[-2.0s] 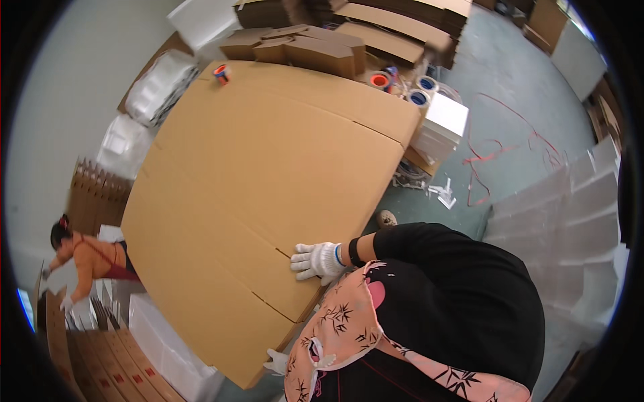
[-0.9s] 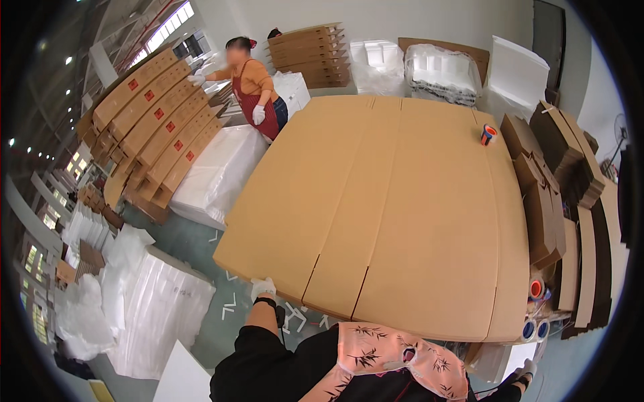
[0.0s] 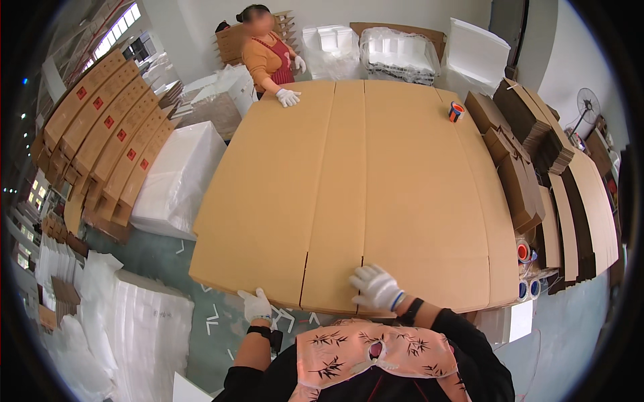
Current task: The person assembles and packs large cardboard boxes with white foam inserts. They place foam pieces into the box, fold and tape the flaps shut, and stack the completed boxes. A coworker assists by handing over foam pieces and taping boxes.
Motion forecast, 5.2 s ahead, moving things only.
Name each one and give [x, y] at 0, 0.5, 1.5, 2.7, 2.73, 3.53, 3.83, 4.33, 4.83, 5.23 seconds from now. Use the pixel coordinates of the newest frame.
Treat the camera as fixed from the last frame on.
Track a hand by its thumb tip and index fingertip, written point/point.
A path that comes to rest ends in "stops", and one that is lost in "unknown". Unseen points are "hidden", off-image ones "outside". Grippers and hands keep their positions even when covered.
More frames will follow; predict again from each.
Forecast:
large cardboard box: [357, 181] [355, 184] [356, 174] [426, 161] [433, 165] [406, 204] [418, 200] [426, 194] [420, 193] [414, 193]
left hand: [257, 291]/[235, 292] [261, 292]/[240, 288] [210, 267]/[215, 260] [439, 288]/[455, 231] [447, 294]/[461, 241] [356, 218]/[347, 230] [350, 220]/[342, 228] [349, 219]/[338, 229] [340, 219]/[333, 228] [364, 234]/[370, 200]
right hand: [359, 298]/[359, 277] [332, 309]/[321, 288] [326, 249]/[332, 246] [391, 237]/[392, 230] [392, 236]/[394, 229] [472, 242]/[485, 237] [496, 245]/[510, 244] [515, 244]/[520, 242] [484, 232]/[491, 219] [498, 236]/[501, 228]

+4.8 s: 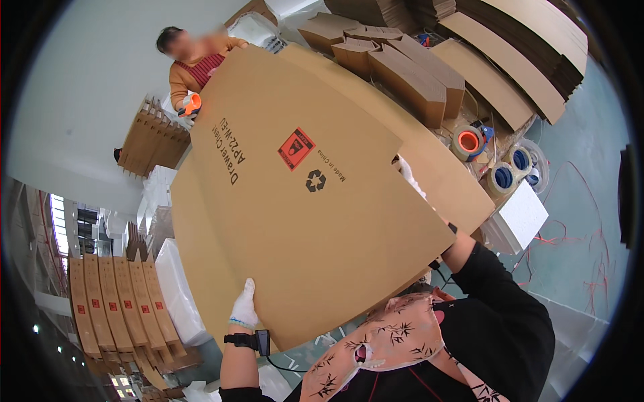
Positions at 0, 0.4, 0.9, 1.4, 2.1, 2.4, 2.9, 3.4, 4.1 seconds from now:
large cardboard box: [297, 196] [296, 196] [298, 201] [309, 203] [280, 205] [271, 214] [303, 257] [288, 250] [296, 199]
blue and orange tape dispenser: [469, 142] [469, 142] [475, 144] [417, 130] [342, 245] [309, 287] [269, 335] [333, 329] [454, 292]
left hand: [247, 280]/[258, 280] [267, 281]/[249, 253] [268, 285]/[250, 256] [280, 287]/[259, 257] [293, 278]/[276, 247] [295, 274]/[284, 237] [296, 277]/[282, 238] [294, 277]/[280, 238] [276, 279]/[262, 248]
right hand: [379, 187]/[386, 157] [411, 165]/[412, 150] [477, 152]/[480, 155] [417, 118]/[404, 118] [387, 237]/[379, 231] [381, 232]/[374, 225] [268, 324]/[273, 310] [262, 304]/[266, 291] [457, 291]/[446, 282]

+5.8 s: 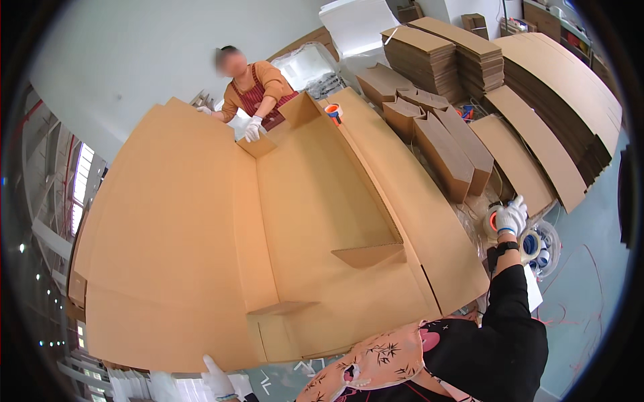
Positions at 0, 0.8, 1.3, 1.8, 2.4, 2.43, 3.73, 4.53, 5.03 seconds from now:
large cardboard box: [297, 231] [302, 219] [308, 208] [313, 214] [323, 215] [322, 217] [308, 228] [295, 218] [277, 218]
cardboard corner protector: hidden hidden hidden hidden hidden hidden [391, 198] [348, 246] [270, 296]
cardboard corner protector: hidden hidden hidden hidden hidden hidden [395, 203] [379, 232] [288, 292]
left hand: [205, 354]/[208, 354] [222, 344]/[208, 345] [367, 265]/[361, 241] [362, 269]/[357, 266] [294, 303]/[295, 292] [290, 307]/[291, 297] [250, 319]/[236, 312] [255, 306]/[249, 307] [258, 308]/[255, 303]
right hand: [507, 208]/[520, 197] [508, 216]/[517, 212] [504, 200]/[514, 188] [486, 205]/[494, 192] [468, 204]/[473, 183] [468, 205]/[472, 184] [395, 220]/[400, 222] [382, 224]/[395, 219] [266, 284]/[278, 283]

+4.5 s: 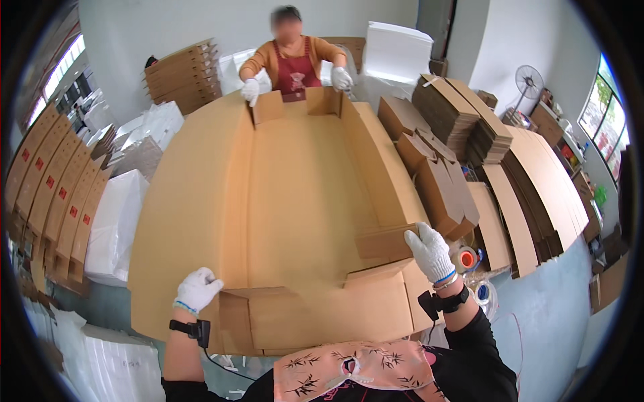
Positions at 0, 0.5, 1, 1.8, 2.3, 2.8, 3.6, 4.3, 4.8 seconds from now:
large cardboard box: [297, 201] [286, 194] [292, 193] [304, 209] [307, 202] [291, 206] [287, 208] [316, 205] [302, 241]
cardboard corner protector: [382, 244] [249, 278] [259, 274] [238, 280] stops
cardboard corner protector: [390, 241] [260, 277] [271, 276] [366, 263] [400, 251] [400, 251] [400, 251] [400, 251] hidden
flat cardboard strip: [489, 223] [489, 223] [489, 223] [489, 223] [489, 223] [489, 223] [492, 218] [509, 192] [314, 214]
left hand: [220, 284]/[210, 284] [228, 289]/[222, 280] [235, 297]/[238, 283] [228, 290]/[223, 283] [217, 299]/[207, 280] [206, 303]/[196, 281] [208, 304]/[196, 283] [222, 293]/[217, 286] [236, 292]/[233, 283]
right hand: [405, 235]/[411, 234] [242, 262]/[253, 265] [257, 262]/[264, 263] [363, 257]/[386, 264] [467, 235]/[472, 224] [511, 268]/[520, 271] [484, 261]/[496, 250] [532, 226]/[536, 209] [407, 228]/[395, 212]

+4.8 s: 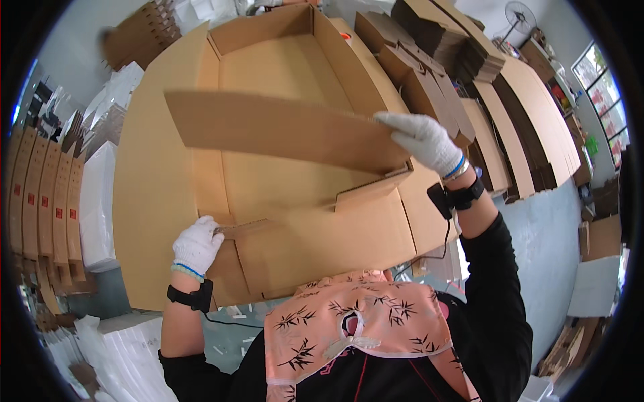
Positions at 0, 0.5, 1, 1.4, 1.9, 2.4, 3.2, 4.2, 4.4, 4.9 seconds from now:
large cardboard box: [282, 166] [279, 118] [276, 118] [279, 114] [277, 116] [283, 117] [274, 118] [296, 97] [280, 98] [272, 115]
flat cardboard strip: [287, 129] [297, 202] [303, 207] [302, 207] [301, 208] [304, 209] [298, 199] [292, 204] stops
left hand: [220, 238]/[215, 229] [231, 222]/[222, 208] [232, 245]/[223, 235] [233, 244]/[225, 235] [233, 244]/[222, 234] [229, 245]/[219, 236] [225, 240]/[215, 222] [217, 209]/[205, 191] [216, 198]/[210, 190] [216, 214]/[206, 205]
right hand: [401, 136]/[384, 118] [380, 179]/[363, 172] [370, 199]/[375, 181] [370, 198]/[380, 184] [370, 199]/[379, 184] [369, 201]/[383, 186] [358, 196]/[367, 177] unknown

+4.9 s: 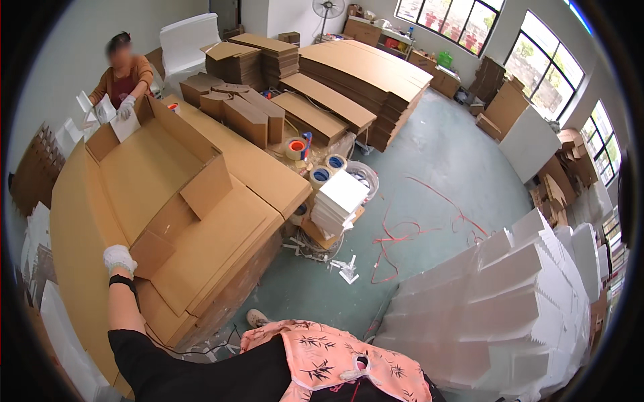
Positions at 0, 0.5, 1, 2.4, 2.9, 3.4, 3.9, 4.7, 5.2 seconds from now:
large cardboard box: [146, 181] [147, 184] [135, 186] [125, 178] [145, 180] [152, 162] stops
white foam corner piece: hidden hidden [165, 151] [121, 235] stops
white foam corner piece: hidden hidden [186, 137] [139, 209] [207, 157] [201, 156] stops
left hand: [132, 263]/[124, 259] [142, 267]/[132, 264] [143, 267]/[133, 262] [140, 268]/[126, 255] [143, 275]/[126, 259] [149, 270]/[147, 258] [174, 272]/[174, 265] [182, 276]/[180, 272] [189, 286]/[186, 283]
right hand: [548, 383]/[551, 389] [557, 280]/[575, 271] [203, 115]/[194, 101] [133, 188]/[135, 191] [209, 178]/[205, 174] [304, 178]/[310, 162] [341, 220]/[362, 208] [317, 196]/[328, 176] [334, 178]/[333, 169]

